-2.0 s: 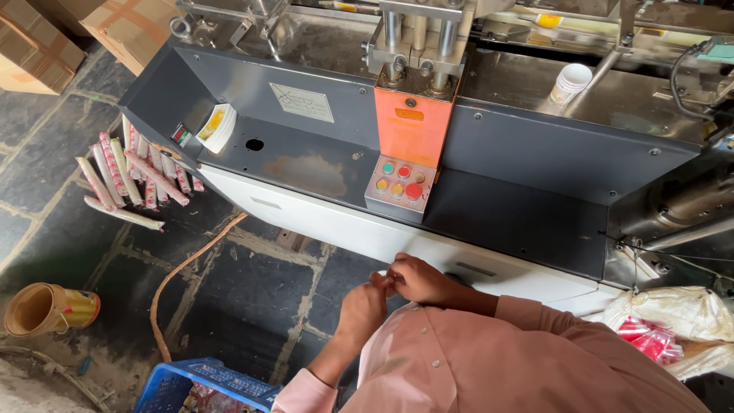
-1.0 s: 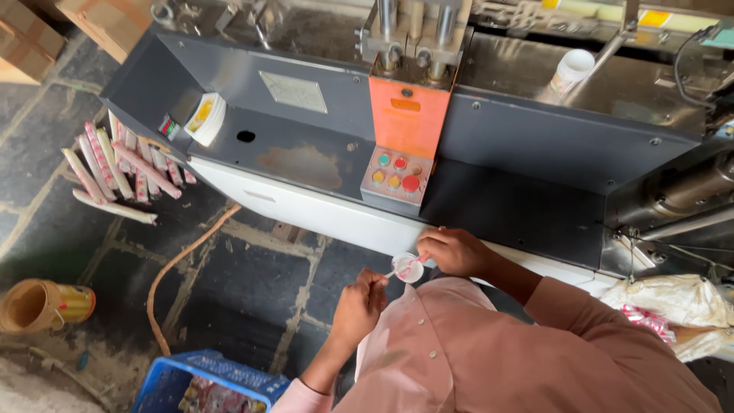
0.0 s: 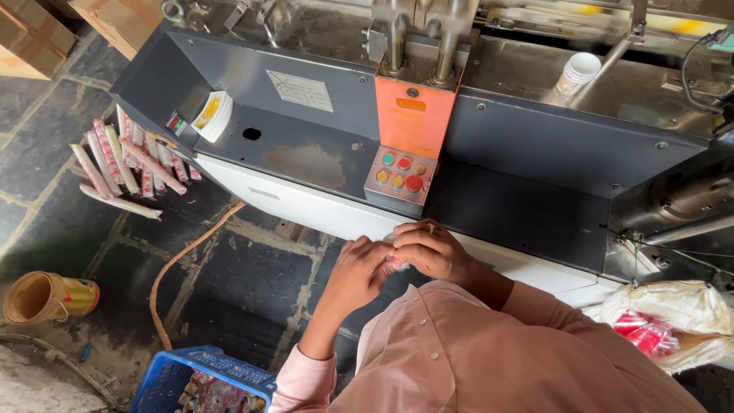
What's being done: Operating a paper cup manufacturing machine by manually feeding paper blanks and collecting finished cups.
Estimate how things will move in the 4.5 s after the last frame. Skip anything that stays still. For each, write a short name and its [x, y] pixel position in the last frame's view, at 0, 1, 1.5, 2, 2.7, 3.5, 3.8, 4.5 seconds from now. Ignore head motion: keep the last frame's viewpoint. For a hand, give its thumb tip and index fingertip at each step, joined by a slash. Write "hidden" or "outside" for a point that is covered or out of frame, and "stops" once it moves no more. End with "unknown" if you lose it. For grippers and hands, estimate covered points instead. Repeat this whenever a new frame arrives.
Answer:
sleeved pack of paper cups: [398, 259] [399, 273] [385, 286] [388, 266] [385, 292] [385, 296] [385, 298] [375, 275]
left hand: [397, 262]/[396, 249] [388, 264]/[385, 257] [378, 263]/[378, 261] [382, 264]/[378, 258] [378, 267]/[386, 272] [379, 275]/[381, 282] [377, 277]/[383, 284] [371, 274]/[376, 278]
right hand: [396, 251]/[398, 250] [386, 258]/[389, 253] [383, 268]/[375, 257] [391, 261]/[386, 253] [390, 277]/[383, 267] [389, 285]/[388, 278] [388, 286]/[393, 280] [384, 279]/[386, 273]

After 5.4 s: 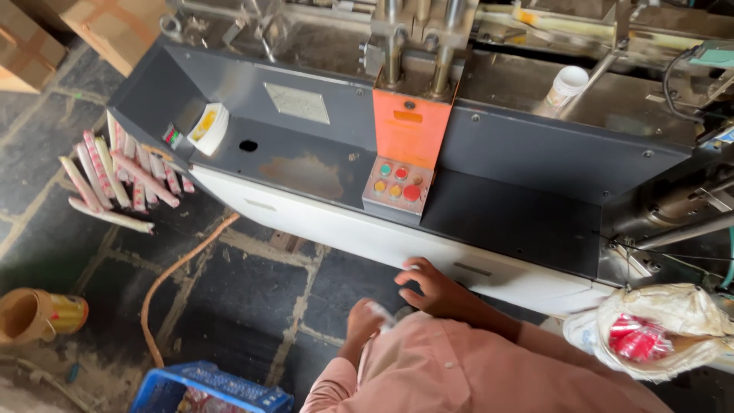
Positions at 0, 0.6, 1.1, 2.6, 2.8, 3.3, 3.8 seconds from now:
sleeved pack of paper cups: [381, 317] [194, 205] stops
left hand: [381, 317]/[376, 303] [262, 246]/[246, 248] [504, 324]/[491, 303] [654, 347]/[645, 338] [681, 358]/[681, 347] [637, 339]/[628, 321] [636, 337]/[632, 335]
right hand: [406, 296]/[404, 283] [597, 319]/[600, 322] [620, 337]/[623, 335] [668, 354]/[679, 341] [647, 342]/[658, 326] [611, 321]/[626, 309] [613, 325]/[630, 309]

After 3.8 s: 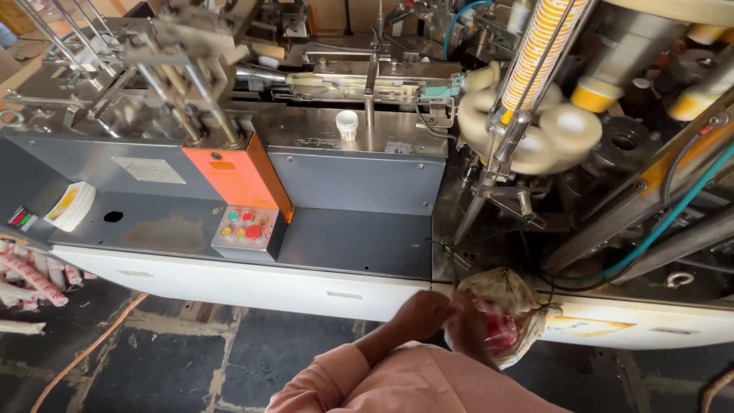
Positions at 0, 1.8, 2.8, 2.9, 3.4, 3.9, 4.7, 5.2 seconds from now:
red-printed clear plastic sleeve: [456, 303] [270, 345] [236, 324] [230, 337] [287, 346] [366, 278] [387, 235] [350, 242]
stack of yellow paper cups: [541, 48] [391, 67] [330, 214] [330, 214] [330, 214] [330, 214] [340, 209] [328, 226]
left hand: [445, 315]/[445, 314] [237, 323]/[235, 315] [274, 305]/[269, 313] [280, 302]/[273, 311] [297, 284]/[294, 290] [355, 252]/[361, 248] [379, 231]/[371, 233] [314, 231]/[314, 232]
right hand: [443, 310]/[453, 293] [338, 146]/[380, 43] [278, 304]/[278, 293] [278, 314]/[277, 304] [291, 305]/[290, 306] [382, 229]/[379, 228] [393, 213]/[390, 213] [325, 210]/[326, 209]

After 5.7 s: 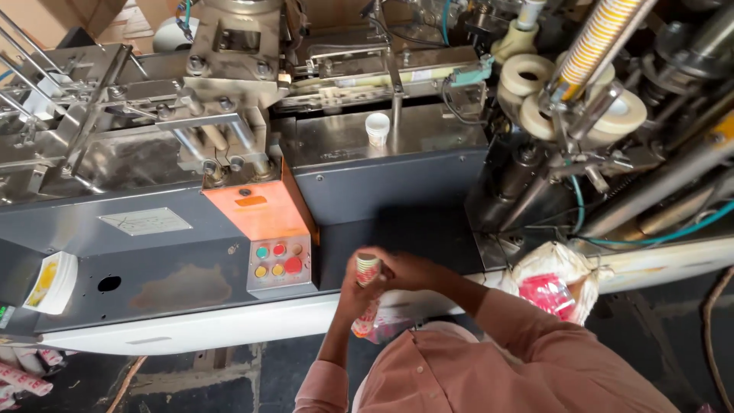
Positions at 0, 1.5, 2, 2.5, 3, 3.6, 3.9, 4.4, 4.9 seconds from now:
red-printed clear plastic sleeve: [366, 301] [358, 385] [367, 400] [361, 392] [369, 378] [372, 355] [380, 353] [378, 365] [380, 384]
stack of yellow paper cups: [366, 293] [356, 382] [359, 392] [362, 403] [372, 395] [376, 375] [389, 373] [380, 391] outside
stack of yellow paper cups: [599, 37] hidden [371, 260] [354, 305] [359, 347] [369, 344] [375, 343] [376, 357] [382, 376]
left hand: [378, 275]/[362, 249] [362, 347]/[339, 338] [378, 353]/[344, 329] [367, 340]/[340, 321] [359, 335]/[345, 322] [351, 346]/[352, 342] [354, 342]/[352, 338] [350, 344]/[358, 351] [367, 349]/[372, 358]

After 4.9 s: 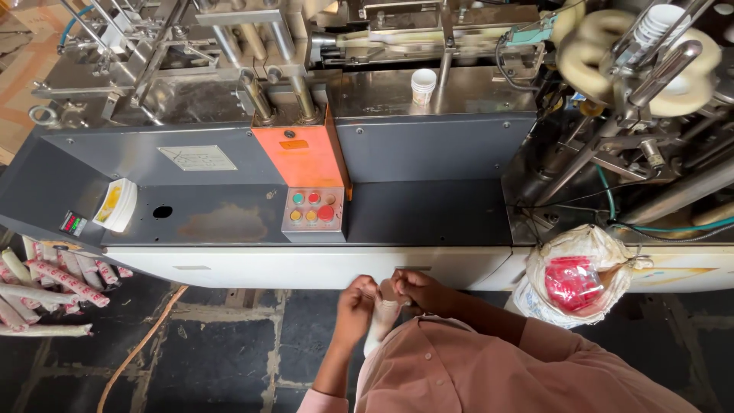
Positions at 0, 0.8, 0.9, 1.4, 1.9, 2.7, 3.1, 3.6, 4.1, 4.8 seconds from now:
red-printed clear plastic sleeve: [382, 318] [375, 330] [376, 331] [375, 334] [380, 328] [372, 318] [367, 307] [385, 306] [399, 315] [390, 308]
stack of yellow paper cups: [374, 342] [364, 354] [367, 354] hidden hidden [362, 358] [366, 329] hidden hidden [389, 325]
stack of yellow paper cups: [385, 312] [380, 319] [379, 320] [380, 327] [380, 325] [371, 312] [366, 296] [384, 301] [399, 315] [390, 301]
left hand: [374, 284]/[377, 293] [372, 287]/[377, 300] [371, 288]/[378, 301] [373, 302]/[378, 302] [368, 321]/[377, 291] [355, 295]/[369, 298] [344, 290]/[349, 289] [358, 313]/[362, 317] [382, 297]/[391, 309] [384, 290]/[387, 281]
right hand: [397, 284]/[400, 292] [400, 294]/[398, 301] [404, 291]/[400, 298] [376, 296]/[371, 288] [381, 317]/[374, 311] [379, 322]/[370, 275] [386, 290]/[384, 293] [400, 293]/[399, 290] [399, 301]/[397, 300] [394, 276]/[392, 267]

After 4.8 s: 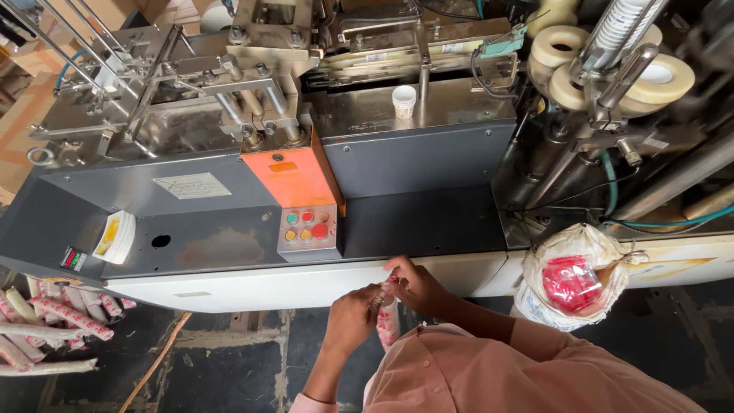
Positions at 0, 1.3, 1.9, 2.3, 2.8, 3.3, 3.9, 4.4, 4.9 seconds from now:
red-printed clear plastic sleeve: [388, 317] [380, 325] [386, 302] [398, 322] [394, 310] [383, 301] [384, 336] [399, 321] [418, 287]
stack of yellow paper cups: [388, 334] [383, 337] [391, 331] [397, 327] [405, 322] [398, 333] [390, 346] hidden hidden
stack of yellow paper cups: [388, 310] [379, 321] [384, 301] [398, 322] [391, 306] [386, 317] [380, 332] [399, 321] [420, 289]
left hand: [381, 299]/[383, 290] [367, 301]/[378, 303] [363, 302]/[369, 312] [374, 297]/[384, 307] [378, 294]/[381, 289] [371, 297]/[369, 297] [361, 314]/[359, 315] [389, 302]/[383, 302] [391, 282]/[402, 287]
right hand: [390, 284]/[388, 276] [378, 308]/[375, 300] [395, 289]/[396, 286] [389, 312]/[387, 309] [383, 283]/[381, 280] [374, 296]/[365, 288] [364, 308]/[357, 306] [393, 297]/[387, 290] [409, 278]/[407, 269]

